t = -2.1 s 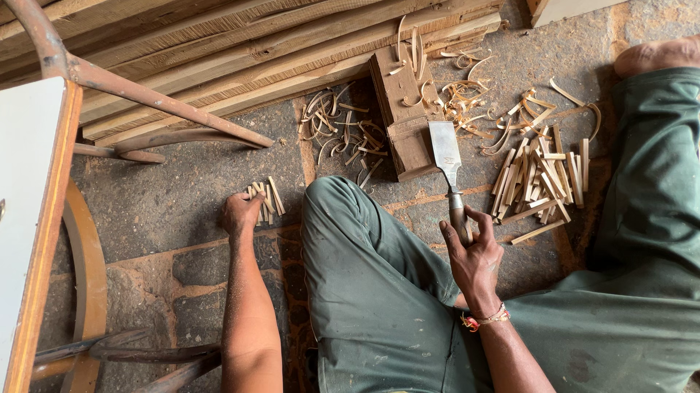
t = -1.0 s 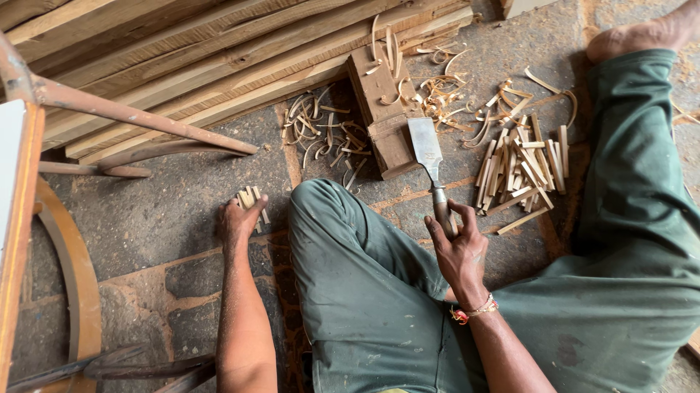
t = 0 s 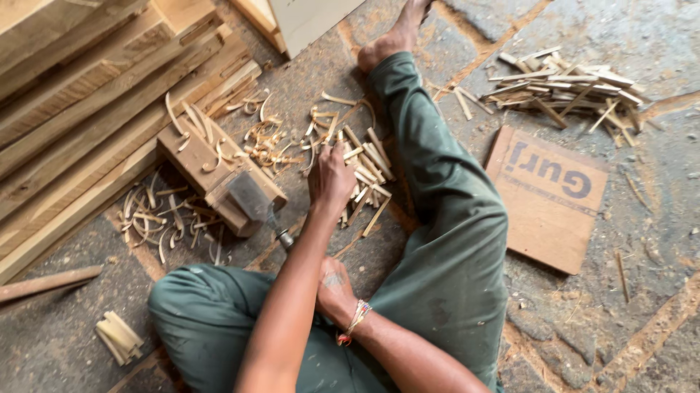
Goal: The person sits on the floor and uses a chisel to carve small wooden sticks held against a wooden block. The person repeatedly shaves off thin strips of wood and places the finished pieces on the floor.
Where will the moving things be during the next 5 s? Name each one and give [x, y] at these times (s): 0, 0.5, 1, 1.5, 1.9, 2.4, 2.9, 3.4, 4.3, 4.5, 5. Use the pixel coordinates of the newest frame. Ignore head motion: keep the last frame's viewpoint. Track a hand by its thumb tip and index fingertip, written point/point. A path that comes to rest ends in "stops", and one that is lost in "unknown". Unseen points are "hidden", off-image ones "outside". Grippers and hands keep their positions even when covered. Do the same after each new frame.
wide chisel with wooden handle: [276, 226] [269, 224] [283, 214] [291, 212] [293, 213] [312, 207] [317, 211] [319, 212] [318, 212] [318, 211] [329, 210]
small wooden stick: [332, 132] [318, 169] [273, 196] [233, 195] [217, 197] [254, 196] [256, 199] [253, 202] [255, 196] [256, 195] [238, 198]
left hand: [346, 160]/[340, 145] [305, 180]/[307, 174] [266, 215]/[271, 203] [244, 212]/[254, 199] [230, 205]/[240, 200] [241, 197]/[249, 188] [288, 207]/[269, 197] [279, 214]/[265, 205] [277, 211]/[267, 201] [282, 209]/[266, 199] [320, 220]/[306, 203]
right hand: [297, 277]/[306, 273] [285, 267]/[292, 241] [300, 255]/[307, 232] [306, 252]/[315, 229] [306, 252]/[317, 231] [321, 246]/[332, 230] [325, 250]/[338, 233] [326, 251]/[337, 233] [326, 251]/[339, 233] [327, 251]/[339, 231] [348, 254]/[349, 227]

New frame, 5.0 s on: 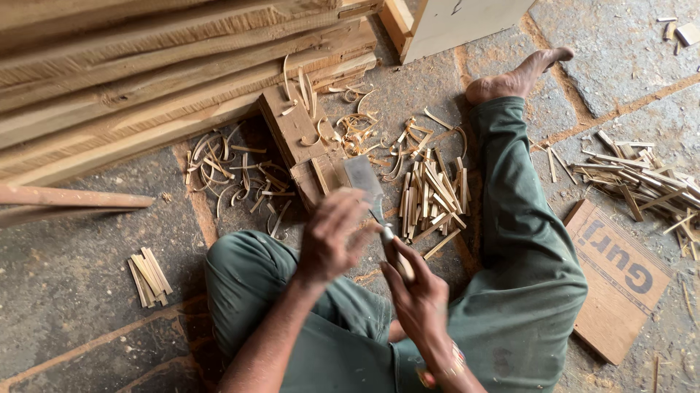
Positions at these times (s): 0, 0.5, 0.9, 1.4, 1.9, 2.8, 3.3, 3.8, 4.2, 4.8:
wide chisel with wooden handle: [380, 218] [381, 267] [380, 265] [379, 264] [377, 267] [390, 250] [390, 261] [386, 262] [370, 234] [388, 217]
left hand: [376, 227]/[365, 205] [417, 278]/[391, 263] [417, 271]/[391, 258] [417, 269]/[392, 257] [411, 260]/[411, 230] [416, 258]/[405, 238] [424, 260]/[399, 257] [419, 254]/[420, 228] [401, 223]/[406, 192] [340, 192]/[337, 192]
right hand: [385, 268]/[394, 242] [407, 320]/[408, 295] [405, 316]/[406, 291] [403, 316]/[403, 291] [400, 321]/[397, 302] [423, 304]/[422, 284] [420, 317]/[418, 296] [410, 317]/[408, 300] [391, 288]/[389, 278] [402, 263]/[403, 247]

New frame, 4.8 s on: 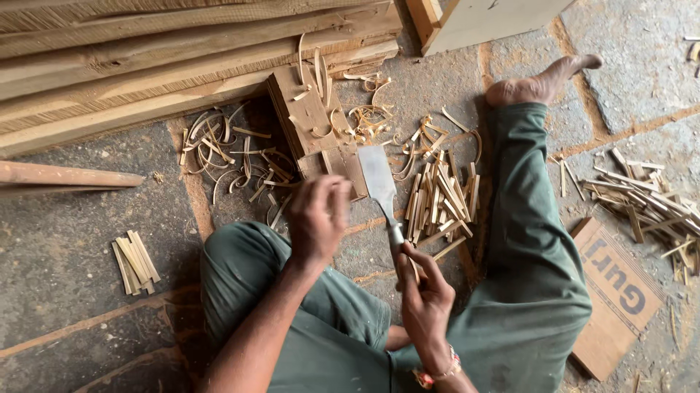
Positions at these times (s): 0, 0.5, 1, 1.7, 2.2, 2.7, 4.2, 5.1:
wide chisel with wooden handle: [389, 215] [376, 227] [372, 227] [376, 227] [386, 264] [384, 264] [365, 214] [391, 258]
left hand: [343, 185]/[339, 184] [315, 176]/[311, 180] [319, 172]/[312, 172] [322, 154]/[308, 159] [425, 278]/[400, 260] [422, 265]/[397, 259] [398, 198]/[403, 161] [426, 258]/[403, 251]
right hand: [400, 263]/[402, 246] [386, 265]/[388, 251] [382, 265]/[384, 252] [386, 266]/[387, 253] [409, 320]/[413, 299] [410, 319]/[412, 296] [378, 254]/[377, 252] [418, 313]/[418, 290]

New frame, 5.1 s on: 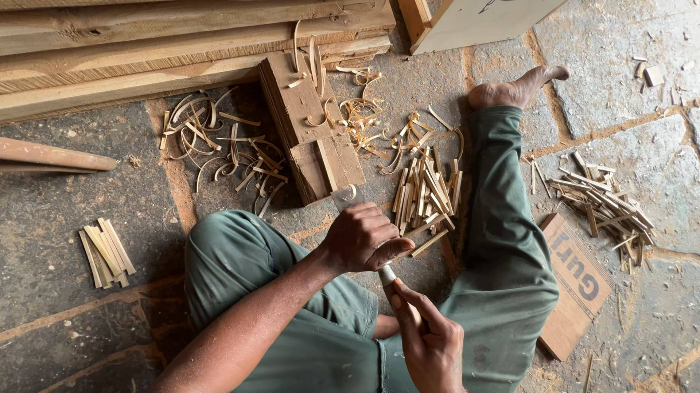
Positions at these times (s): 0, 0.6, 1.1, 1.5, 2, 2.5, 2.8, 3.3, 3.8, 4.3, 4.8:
wide chisel with wooden handle: [375, 251] [363, 230] [344, 197] [362, 210] [365, 219] [372, 220] [368, 249] [363, 255] [363, 257] [351, 209] [375, 253]
small wooden stick: [326, 166] [326, 166] [320, 160] [315, 156] [310, 155] [312, 166] [323, 159] stops
left hand: [410, 250]/[386, 244] [398, 222]/[400, 191] [372, 176]/[377, 148] [319, 162]/[308, 166] [307, 164]/[302, 171] [307, 153]/[299, 163] [399, 255]/[383, 236] [399, 250]/[373, 247] [400, 250]/[394, 221] [382, 195]/[390, 162] [409, 255]/[382, 250]
right hand: [400, 304]/[401, 282] [380, 280]/[379, 274] [359, 235]/[357, 227] [373, 245]/[375, 236] [378, 254]/[378, 241] [382, 260]/[384, 245] [390, 301]/[394, 282] [385, 306]/[388, 287] [381, 313]/[381, 301] [370, 256]/[370, 252] [399, 309]/[401, 287]

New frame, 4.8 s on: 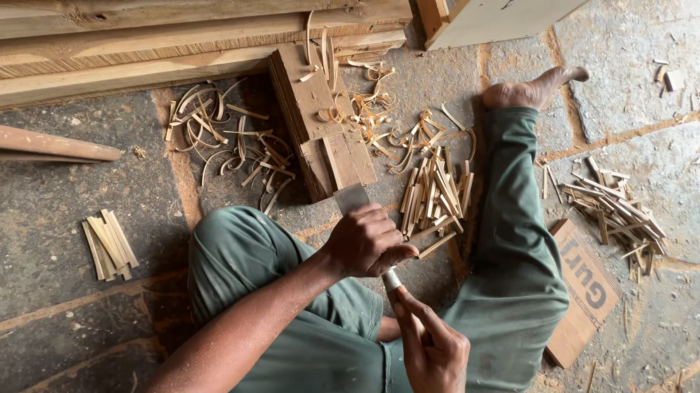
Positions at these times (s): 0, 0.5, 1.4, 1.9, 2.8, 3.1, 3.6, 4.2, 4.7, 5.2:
wide chisel with wooden handle: [380, 252] [374, 253] [382, 205] [379, 247] [364, 225] [350, 191] [374, 220] [368, 223] [376, 224] [376, 251]
small wooden stick: [332, 164] [332, 164] [332, 164] [332, 164] [332, 164] [332, 164] [333, 163] [319, 154] [323, 156] [326, 164]
left hand: [415, 256]/[387, 249] [412, 250]/[411, 218] [392, 219]/[391, 186] [413, 252]/[390, 235] [396, 215]/[406, 181] [382, 173]/[392, 135] [321, 164]/[313, 165] [316, 161]/[310, 170] [340, 156]/[331, 167] [414, 247]/[389, 241]
right hand: [403, 310]/[405, 287] [393, 311]/[392, 300] [389, 248]/[388, 235] [403, 302]/[404, 284] [382, 277]/[381, 277] [363, 233]/[363, 234] [387, 256]/[387, 245] [379, 264]/[381, 251] [387, 265]/[389, 252] [401, 304]/[403, 283]

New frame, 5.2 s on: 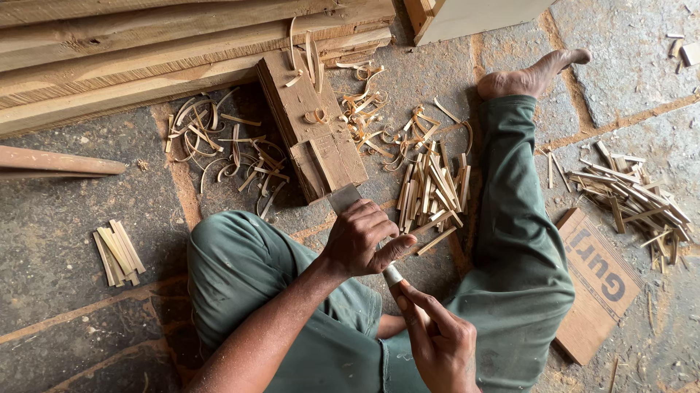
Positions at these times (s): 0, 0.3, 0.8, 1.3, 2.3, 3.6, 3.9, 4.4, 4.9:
wide chisel with wooden handle: [377, 250] [377, 249] [374, 249] [349, 194] [379, 231] [386, 241] [377, 253] stops
small wooden stick: [320, 166] [320, 166] [320, 166] [316, 162] [308, 155] [322, 166] stops
left hand: [413, 244]/[390, 239] [411, 237]/[388, 238] [409, 240]/[407, 207] [381, 175]/[388, 137] [318, 161]/[307, 165] [410, 249]/[400, 223] [411, 251]/[390, 244] stops
right hand: [404, 302]/[405, 281] [403, 301]/[404, 280] [396, 302]/[397, 300] [366, 232]/[366, 232] [392, 270]/[394, 255] [411, 295]/[414, 272] [406, 305]/[405, 283] stops

